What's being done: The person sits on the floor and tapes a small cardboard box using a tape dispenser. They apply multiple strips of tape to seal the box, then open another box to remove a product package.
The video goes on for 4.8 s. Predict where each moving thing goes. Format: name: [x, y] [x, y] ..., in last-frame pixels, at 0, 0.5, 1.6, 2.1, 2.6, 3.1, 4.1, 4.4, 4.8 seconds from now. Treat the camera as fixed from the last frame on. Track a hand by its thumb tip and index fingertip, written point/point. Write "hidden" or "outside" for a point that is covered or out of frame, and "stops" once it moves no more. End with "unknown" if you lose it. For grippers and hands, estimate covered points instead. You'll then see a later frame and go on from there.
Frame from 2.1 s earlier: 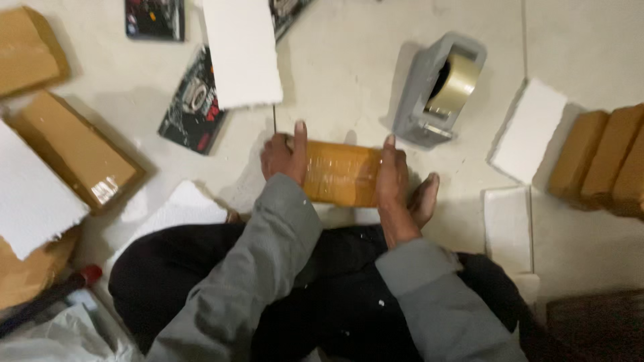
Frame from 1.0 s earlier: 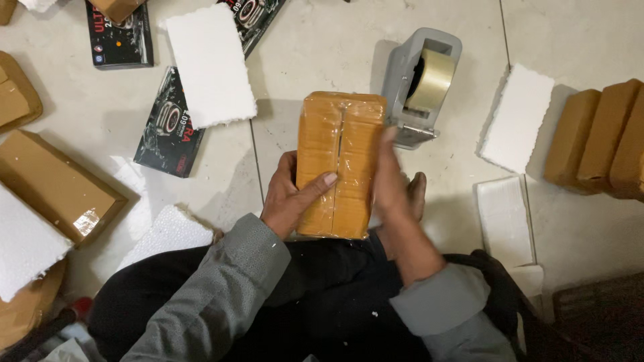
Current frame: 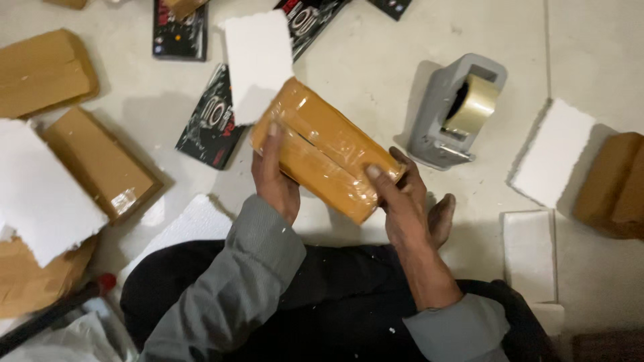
thick taped cardboard box: [327, 149] [352, 191] [378, 168] [385, 169] [615, 192] [610, 160] outside outside outside
smooth narrow foam piece: [529, 255] [529, 255] [529, 255] [529, 255] [529, 255] [529, 255] [529, 255] [529, 255] [575, 242]
left hand: [276, 129]/[280, 119] [313, 143]/[318, 148] [353, 179]/[344, 152] [335, 177]/[330, 140] [356, 157]/[357, 147] [362, 176]/[359, 167] [359, 169]/[347, 164] [363, 171]/[350, 164] [362, 174]/[348, 165]
right hand: [372, 170]/[388, 150] [405, 155]/[401, 134] [398, 157]/[440, 119] [414, 192]/[440, 140] [626, 243]/[584, 220] [619, 189]/[599, 175] outside/[615, 187] [571, 205]/[622, 227] [538, 238]/[568, 254]

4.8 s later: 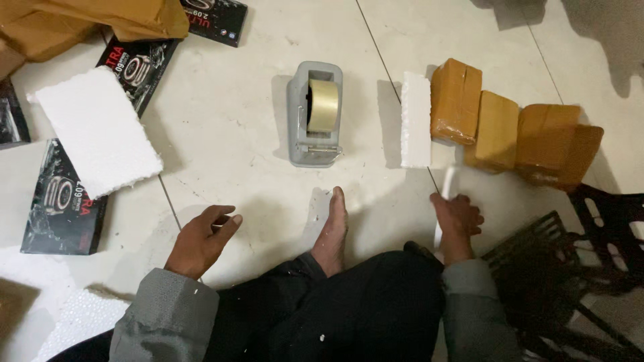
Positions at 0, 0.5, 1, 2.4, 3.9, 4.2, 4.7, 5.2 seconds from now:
bunch of white foam sheets: [416, 119] [405, 115] [182, 204] [211, 204] [204, 210] [198, 222] [235, 182] [247, 156]
smooth narrow foam piece: [446, 196] [401, 132] [185, 249] [206, 243] [197, 268] [207, 257] [235, 225] [253, 187]
wide white foam sheet: [99, 131] [99, 131] [99, 131] [206, 124] hidden hidden hidden hidden
left hand: [239, 218]/[230, 212] [237, 222]/[229, 213] [254, 244]/[238, 205] [224, 214]/[228, 199] [118, 254]/[46, 237] [162, 237]/[182, 219] outside outside
right hand: [430, 201]/[459, 203] [386, 152]/[431, 128] [248, 258]/[261, 176] [259, 212]/[271, 188] [264, 224]/[261, 188] [271, 215]/[271, 187] [295, 197]/[302, 168] [296, 179]/[301, 157]

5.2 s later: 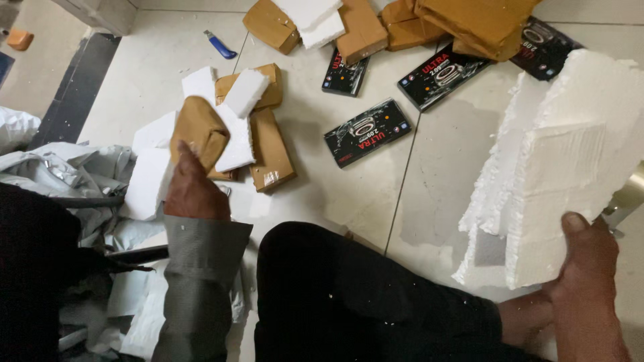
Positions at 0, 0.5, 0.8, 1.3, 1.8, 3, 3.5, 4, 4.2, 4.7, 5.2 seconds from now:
bunch of white foam sheets: [548, 171] [558, 163] [557, 163] [529, 177] [538, 174] [486, 170] [463, 170] [480, 158] [419, 97] [163, 47] [186, 136]
smooth narrow foam piece: [558, 201] [557, 195] [562, 196] [531, 207] [548, 204] [462, 191] hidden hidden hidden hidden hidden
rough white foam sheet: [247, 93] [247, 93] [247, 93] [263, 71] [266, 32] [424, 142] [471, 171] [485, 148] [420, 89] hidden hidden
crumpled flat cardboard box: [199, 134] [354, 34] outside stops
left hand: [202, 179]/[178, 142] [341, 67]/[344, 24] [338, 107]/[334, 79] [272, 108]/[268, 47] [283, 77]/[247, 20] [415, 137]/[376, 140] [446, 179]/[410, 152] [449, 189]/[427, 160] [404, 135]/[391, 131] [195, 112]/[120, 102] [212, 181]/[170, 162]
right hand: [565, 222]/[577, 204] [567, 212]/[570, 200] [576, 212]/[582, 194] [537, 203]/[548, 198] [526, 212]/[546, 203] [478, 193]/[510, 189] [445, 210]/[481, 181] [488, 194]/[504, 178] [468, 200]/[488, 190] [446, 220]/[465, 209] [441, 221]/[460, 210]

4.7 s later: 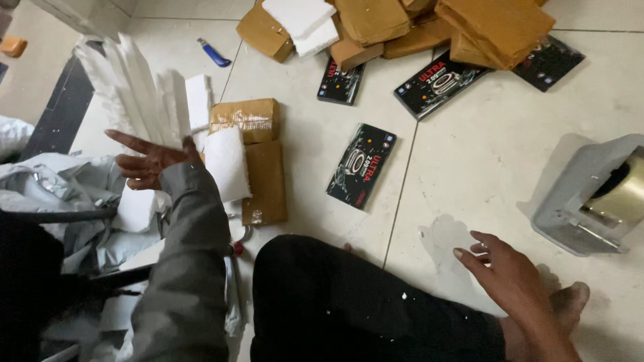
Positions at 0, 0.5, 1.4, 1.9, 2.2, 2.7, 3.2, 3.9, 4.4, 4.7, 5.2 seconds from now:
bunch of white foam sheets: [136, 96] [173, 178] [202, 189] stops
flat taped cardboard box: [245, 120] [245, 120] [234, 118] [325, 107] [352, 110] stops
smooth brown cardboard box: [264, 182] [264, 182] [264, 182] [264, 182] [264, 182] [264, 182] [264, 182] [264, 182] [302, 193] [292, 131] [292, 107]
smooth brown cardboard box: [194, 181] [194, 181] [194, 181] [194, 181] [194, 156] [196, 124] [291, 114] [285, 113] [280, 185] [270, 117] [271, 90]
black ULTRA product package: [360, 166] [360, 166] [360, 166] [360, 166] [360, 166] [360, 166] [360, 166] [360, 166] [360, 166] [360, 166] [411, 175]
left hand: [186, 141]/[103, 139] [208, 209]/[162, 192] [259, 116]/[218, 105] [363, 132]/[336, 106] [255, 168]/[242, 142] [226, 160]/[233, 140] [301, 165]/[319, 152] [308, 144]/[266, 111] [293, 226]/[252, 186] [296, 145]/[248, 129] [411, 198]/[392, 142]
right hand: [459, 254]/[478, 238] [453, 256]/[473, 240] [459, 259]/[475, 241] [463, 271]/[479, 251] [460, 269]/[476, 250] [453, 261]/[468, 240] [459, 264]/[473, 244] [458, 265]/[474, 246] [457, 274]/[473, 254] [457, 280]/[471, 260] [459, 283]/[473, 258]

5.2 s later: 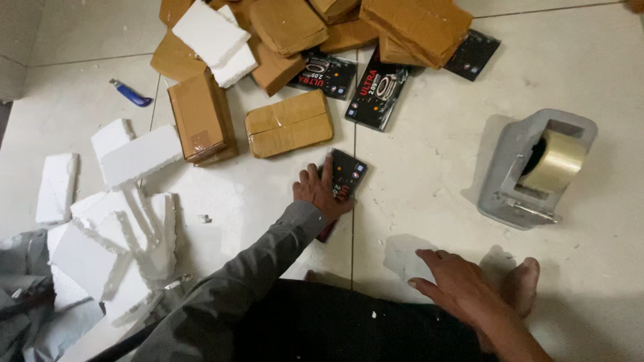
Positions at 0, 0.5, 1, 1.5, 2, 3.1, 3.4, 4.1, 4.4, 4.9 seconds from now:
flat taped cardboard box: [289, 124] [282, 120] [325, 178] [403, 199] [429, 212] [420, 225] [416, 208] [416, 209] [416, 214] [427, 217]
black ULTRA product package: [340, 189] [387, 164] stops
left hand: [355, 205]/[326, 153] [304, 153]/[283, 87] [320, 162]/[326, 146] [362, 207]/[372, 193] [391, 220]/[406, 197] [365, 188]/[365, 166] [354, 181]/[354, 161] [362, 195]/[372, 181] [359, 193]/[370, 178] [372, 202]/[360, 168]
right hand: [413, 279]/[422, 251] [412, 281]/[415, 245] [404, 271]/[409, 239] [415, 235]/[420, 212] [407, 233]/[436, 189] [437, 205]/[432, 196] [402, 245]/[416, 201] [412, 228]/[415, 207] [441, 207]/[444, 203] [430, 212]/[435, 205]

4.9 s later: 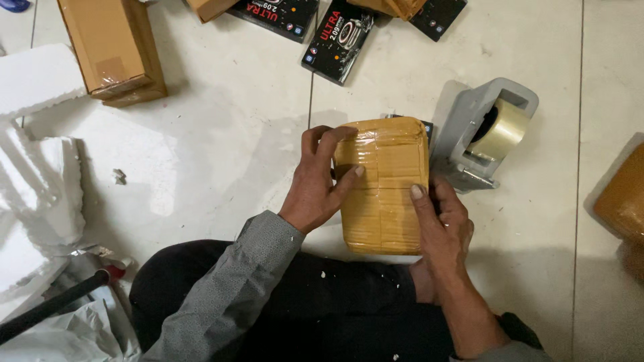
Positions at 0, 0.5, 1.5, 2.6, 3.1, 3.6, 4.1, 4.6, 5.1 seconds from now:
flat taped cardboard box: [382, 186] [381, 218] [374, 217] [363, 175] [370, 162] [374, 174] [361, 169] [377, 149] [377, 148]
left hand: [357, 170]/[350, 129] [372, 196]/[352, 176] [363, 200]/[345, 176] [319, 144]/[308, 152] [308, 144]/[304, 154] [343, 155]/[316, 157] [293, 130]/[314, 131] [317, 134]/[316, 110] [314, 134]/[314, 111]
right hand: [414, 188]/[414, 181] [413, 184]/[410, 168] [404, 183]/[406, 170] [413, 186]/[410, 177] [421, 186]/[413, 170] [403, 196]/[408, 173] [417, 211]/[403, 186] [432, 196]/[457, 142] [434, 192]/[452, 143]

